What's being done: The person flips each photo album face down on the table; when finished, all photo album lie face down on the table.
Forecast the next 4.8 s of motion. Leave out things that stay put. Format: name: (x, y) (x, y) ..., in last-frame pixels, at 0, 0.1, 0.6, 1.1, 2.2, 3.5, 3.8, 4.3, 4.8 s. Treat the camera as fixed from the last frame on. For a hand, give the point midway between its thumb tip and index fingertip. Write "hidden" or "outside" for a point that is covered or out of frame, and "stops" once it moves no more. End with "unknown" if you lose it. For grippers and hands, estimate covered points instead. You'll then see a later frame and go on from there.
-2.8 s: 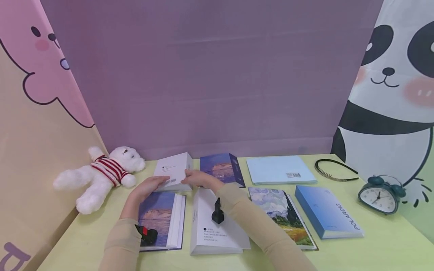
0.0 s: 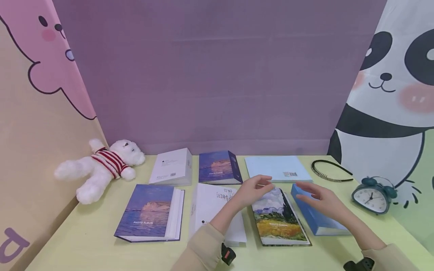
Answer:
blue Polaroid photo album: (321, 210) (321, 210) (321, 210) (321, 210) (319, 208) (318, 197) (318, 197) (320, 198) (324, 201)
left hand: (280, 180) (284, 182) (303, 199) (310, 206) (309, 202) (315, 198) (316, 199) (318, 204) (319, 211)
right hand: (301, 187) (305, 190) (319, 206) (321, 210) (324, 213) (330, 195) (333, 194) (331, 192) (343, 196)

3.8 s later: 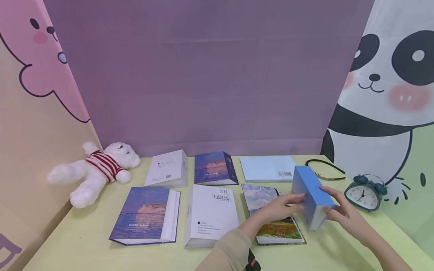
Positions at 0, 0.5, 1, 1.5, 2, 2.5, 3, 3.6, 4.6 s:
blue Polaroid photo album: (312, 196) (314, 196) (318, 199) (319, 204) stops
left hand: (310, 197) (312, 202) (313, 209) (315, 216) (315, 217) unknown
right hand: (326, 192) (324, 190) (336, 194) (343, 200) (339, 206) (337, 204) (337, 204) (311, 194) (271, 206)

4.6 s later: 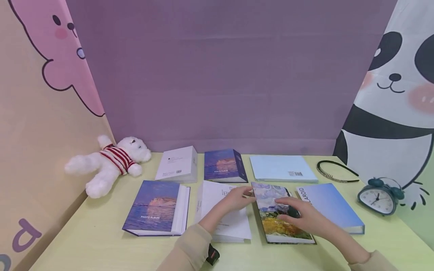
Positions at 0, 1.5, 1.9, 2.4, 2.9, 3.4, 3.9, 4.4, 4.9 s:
landscape painting photo album: (282, 212) (281, 210) (280, 202) (271, 198) (266, 193) (269, 192) (272, 193) (285, 196) (285, 202)
left hand: (262, 190) (262, 191) (265, 192) (259, 186) (259, 183) (263, 181) (266, 185) (283, 194) (283, 205)
right hand: (282, 205) (279, 213) (282, 201) (276, 196) (277, 190) (278, 188) (283, 187) (307, 184) (305, 190)

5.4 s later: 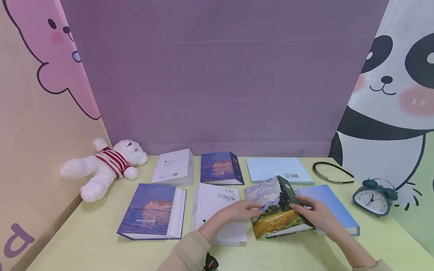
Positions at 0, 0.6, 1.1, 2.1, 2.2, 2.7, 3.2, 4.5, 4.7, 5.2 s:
left hand: (269, 206) (268, 207) (264, 202) (261, 201) (259, 199) (240, 191) (220, 189) (208, 197) (208, 195) (204, 189)
right hand: (297, 198) (294, 205) (294, 202) (290, 197) (287, 194) (262, 192) (243, 196) (235, 208) (235, 207) (231, 208)

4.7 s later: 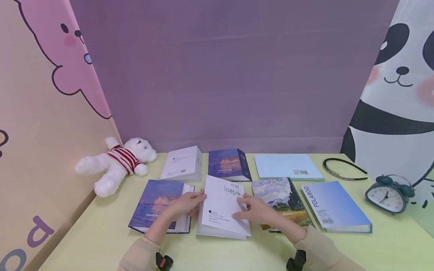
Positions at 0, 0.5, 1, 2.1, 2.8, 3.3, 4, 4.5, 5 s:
large white photo album with lettering: (224, 207) (223, 206) (221, 204) (228, 197) (237, 200) (228, 206) stops
left hand: (215, 191) (211, 185) (212, 185) (224, 180) (234, 192) (223, 194) stops
right hand: (242, 204) (238, 204) (229, 196) (241, 180) (252, 182) (252, 193) stops

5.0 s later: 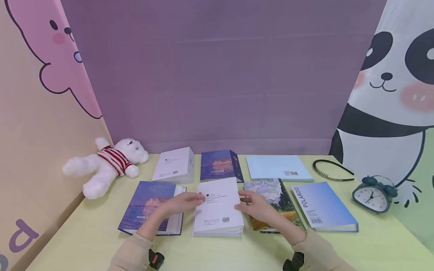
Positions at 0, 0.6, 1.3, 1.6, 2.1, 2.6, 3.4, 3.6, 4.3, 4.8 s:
large purple seascape photo album: (153, 208) (153, 208) (153, 208) (152, 208) (153, 208) (155, 206) (152, 200) (150, 199) (150, 194) (155, 194)
left hand: (213, 197) (201, 189) (161, 184) (149, 186) (148, 198) (149, 196) (146, 183) (146, 183) (150, 182) (156, 185)
right hand: (243, 196) (229, 186) (187, 193) (178, 200) (176, 207) (177, 205) (167, 203) (160, 203) (161, 191) (171, 184)

